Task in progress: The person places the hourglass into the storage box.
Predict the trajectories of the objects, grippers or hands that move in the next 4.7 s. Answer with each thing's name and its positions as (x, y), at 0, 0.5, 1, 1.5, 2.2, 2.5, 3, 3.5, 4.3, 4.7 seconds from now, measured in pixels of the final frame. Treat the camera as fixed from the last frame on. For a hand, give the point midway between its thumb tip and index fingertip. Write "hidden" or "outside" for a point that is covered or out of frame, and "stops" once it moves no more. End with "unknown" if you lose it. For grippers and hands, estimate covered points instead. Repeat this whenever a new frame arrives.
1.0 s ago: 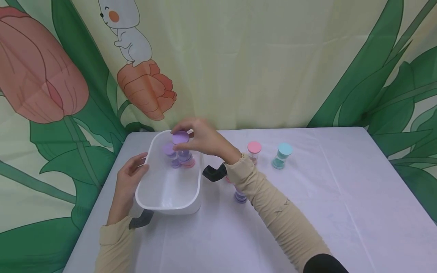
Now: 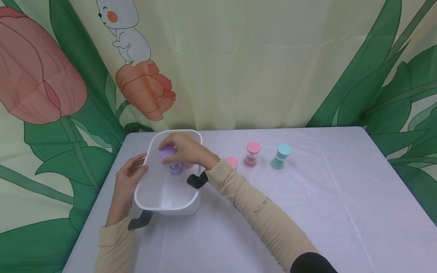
purple hourglass: (172, 161) (172, 166) (170, 169) stops
right hand: (162, 157) (162, 162) (162, 166) (163, 167) (162, 160) (162, 159) (167, 159) (181, 160) (204, 160) (212, 161)

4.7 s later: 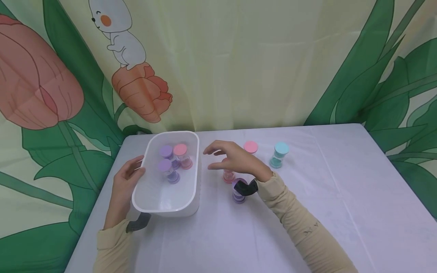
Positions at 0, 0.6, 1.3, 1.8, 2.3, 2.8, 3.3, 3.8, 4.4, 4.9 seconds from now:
pink hourglass: (229, 173) (229, 173) (229, 173) (229, 171) (227, 170) (224, 162) (214, 155) (207, 150) (201, 148) (189, 148)
right hand: (209, 162) (217, 165) (224, 166) (226, 169) (225, 165) (221, 157) (211, 150) (201, 145) (193, 142) (181, 142)

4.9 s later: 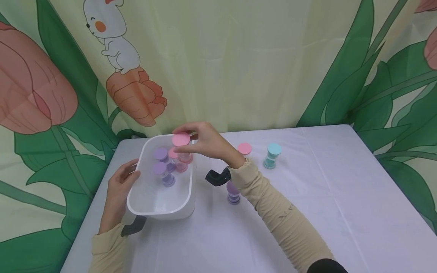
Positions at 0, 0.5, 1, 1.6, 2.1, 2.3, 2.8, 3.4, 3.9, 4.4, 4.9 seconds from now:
pink hourglass: (183, 149) (177, 152) (177, 155) (176, 160) (175, 163) (175, 164) (176, 167) (177, 171) stops
right hand: (175, 144) (170, 147) (170, 151) (169, 157) (167, 161) (167, 162) (170, 165) (173, 167) (171, 167) (174, 162) (185, 158)

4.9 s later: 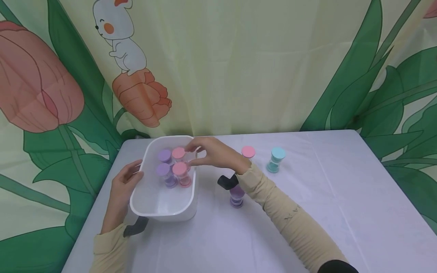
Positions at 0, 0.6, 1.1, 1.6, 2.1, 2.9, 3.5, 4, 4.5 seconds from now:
pink hourglass: (248, 154) (248, 154) (248, 154) (248, 154) (248, 154) (246, 159) (244, 157) (236, 149) (219, 142)
right hand: (189, 159) (203, 156) (214, 155) (227, 154) (237, 154) (244, 155) (242, 150) (232, 143) (215, 134)

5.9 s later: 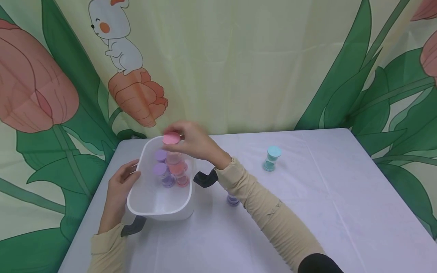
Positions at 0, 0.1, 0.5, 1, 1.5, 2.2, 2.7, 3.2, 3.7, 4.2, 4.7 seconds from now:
pink hourglass: (173, 149) (170, 150) (161, 160) (156, 172) (157, 179) (159, 188) stops
right hand: (164, 143) (161, 144) (154, 152) (148, 165) (148, 174) (152, 186) (156, 187) (150, 183) (147, 179) (155, 173) (170, 165)

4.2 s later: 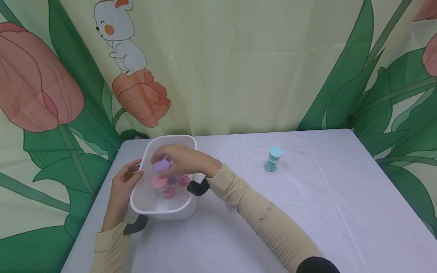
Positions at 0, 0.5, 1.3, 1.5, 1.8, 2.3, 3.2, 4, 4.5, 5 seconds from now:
right hand: (158, 172) (173, 165) (200, 155) (205, 155) (215, 154) (230, 150) (253, 148) (264, 151) (270, 151) (273, 153)

